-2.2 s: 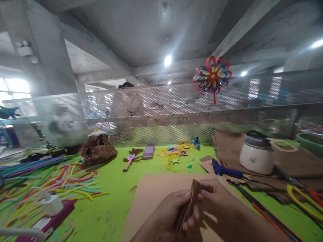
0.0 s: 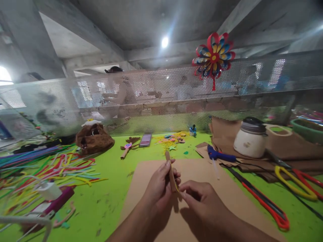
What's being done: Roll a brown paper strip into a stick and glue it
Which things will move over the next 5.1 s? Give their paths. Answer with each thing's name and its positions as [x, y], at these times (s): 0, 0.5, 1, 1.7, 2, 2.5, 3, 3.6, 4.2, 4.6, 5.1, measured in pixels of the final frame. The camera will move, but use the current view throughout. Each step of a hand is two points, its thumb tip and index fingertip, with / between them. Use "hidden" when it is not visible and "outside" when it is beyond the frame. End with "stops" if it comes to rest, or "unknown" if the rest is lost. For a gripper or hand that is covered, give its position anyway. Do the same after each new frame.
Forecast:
pleated brown paper strip: [172, 178] [173, 175] [173, 180] [183, 192] [183, 192] [186, 184] [186, 184] [188, 180] [193, 178] stops
left hand: [170, 162]/[174, 161] [171, 162]/[175, 160] [173, 165]/[176, 164] [187, 176]/[194, 184] [186, 176]/[195, 189] [190, 178]/[192, 185] [189, 177]/[192, 189] [191, 176]/[191, 188] [194, 179]/[194, 190] [195, 180]/[196, 190] [193, 179]/[194, 189]
right hand: [180, 193]/[177, 199] [180, 194]/[178, 202] [182, 205]/[177, 212] [184, 170]/[185, 176] [184, 171]/[190, 179] [184, 171]/[189, 177] [186, 169]/[192, 179] [191, 166]/[192, 173] [195, 162]/[196, 167] [194, 162]/[197, 169] [197, 166]/[191, 158]

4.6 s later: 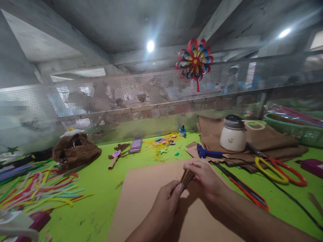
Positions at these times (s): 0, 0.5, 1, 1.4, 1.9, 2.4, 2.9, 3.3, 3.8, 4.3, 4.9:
pleated brown paper strip: [185, 182] [183, 181] [181, 184] [179, 182] [180, 182] [182, 184] [180, 189] [180, 190] [181, 191] [182, 185] [184, 182]
left hand: [186, 184]/[188, 194] [184, 183]/[186, 193] [183, 184]/[185, 193] [180, 184]/[184, 188] [180, 187]/[183, 190] [183, 187]/[184, 198] [180, 184]/[184, 201] [179, 184]/[185, 200] [182, 183]/[189, 189] [184, 190]/[190, 182] [183, 212]/[191, 206]
right hand: [184, 165]/[187, 172] [187, 169]/[181, 161] [185, 175]/[179, 178] [181, 174]/[177, 177] [183, 177]/[176, 176] [186, 176]/[181, 179] [181, 182]/[177, 186] [181, 182]/[177, 186] [185, 176]/[179, 179] [189, 167]/[183, 170] [195, 162]/[189, 165]

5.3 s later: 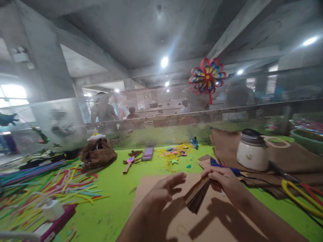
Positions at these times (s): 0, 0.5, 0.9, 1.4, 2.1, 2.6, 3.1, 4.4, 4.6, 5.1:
pleated brown paper strip: [198, 194] [191, 212] [193, 207] [190, 199] [190, 206] [191, 199] [191, 200] [190, 199] [191, 198] [192, 195]
left hand: [176, 199]/[185, 180] [190, 193]/[198, 215] [196, 205]/[200, 211] [192, 198]/[194, 202] [194, 195]/[197, 205] [194, 194]/[196, 204] stops
right hand: [207, 175]/[202, 179] [196, 195]/[192, 202] [197, 194]/[193, 200] [192, 188]/[187, 186] [190, 185]/[197, 197] [191, 182]/[196, 193] [190, 184]/[193, 191] [191, 184]/[195, 193] [191, 183]/[195, 192] [192, 181]/[197, 189]

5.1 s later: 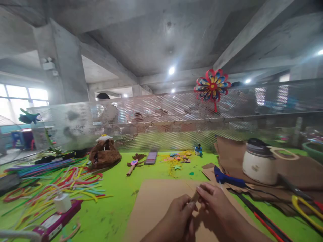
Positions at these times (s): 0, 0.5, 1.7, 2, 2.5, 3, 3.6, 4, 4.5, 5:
pleated brown paper strip: [194, 202] [191, 204] [191, 203] [194, 206] [199, 209] [191, 200] [197, 202] [200, 204] [206, 196] [202, 208]
left hand: [196, 201]/[197, 210] [197, 203]/[196, 212] [193, 197]/[196, 206] [196, 201]/[197, 213] [200, 204]/[201, 217] [194, 195]/[194, 206] [200, 203]/[202, 208] [199, 201]/[204, 209] [196, 211]/[201, 210] [173, 180]/[176, 172]
right hand: [195, 186]/[199, 196] [193, 189]/[197, 198] [198, 193]/[196, 189] [204, 187]/[201, 181] [204, 187]/[200, 184] [199, 185]/[198, 183] [200, 187]/[197, 181] [202, 185]/[201, 181] [209, 179]/[206, 176] [204, 186]/[201, 183]

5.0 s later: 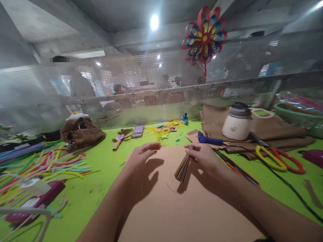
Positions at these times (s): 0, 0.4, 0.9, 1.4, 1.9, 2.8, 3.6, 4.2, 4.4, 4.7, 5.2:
pleated brown paper strip: [183, 168] [179, 179] [187, 165] [189, 164] [189, 166] [180, 175] [179, 173] [174, 167] [173, 167] [174, 168] [174, 165]
left hand: [155, 151]/[159, 143] [183, 165]/[187, 172] [187, 175]/[189, 169] [172, 186]/[171, 193] [161, 179]/[164, 184] [184, 161]/[183, 169] [181, 164]/[184, 173] [173, 160]/[179, 171] [172, 159]/[178, 170] [174, 160]/[180, 171] [176, 160]/[178, 170]
right hand: [185, 151]/[183, 149] [181, 163]/[176, 158] [192, 148]/[188, 144] [193, 147]/[189, 145] [192, 147]/[188, 145] [184, 155]/[178, 151] [179, 160]/[175, 157] [177, 154]/[175, 156] [180, 153]/[177, 150] [179, 153]/[174, 149] unknown

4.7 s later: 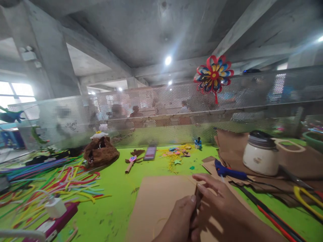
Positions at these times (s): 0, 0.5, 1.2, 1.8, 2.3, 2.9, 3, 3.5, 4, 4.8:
left hand: [196, 193]/[202, 209] [198, 194]/[199, 206] [192, 192]/[199, 209] [195, 197]/[201, 208] [202, 198]/[204, 206] [205, 199]/[205, 208] [205, 201]/[205, 209] [207, 202]/[206, 211] [199, 197]/[200, 214] [197, 194]/[201, 204]

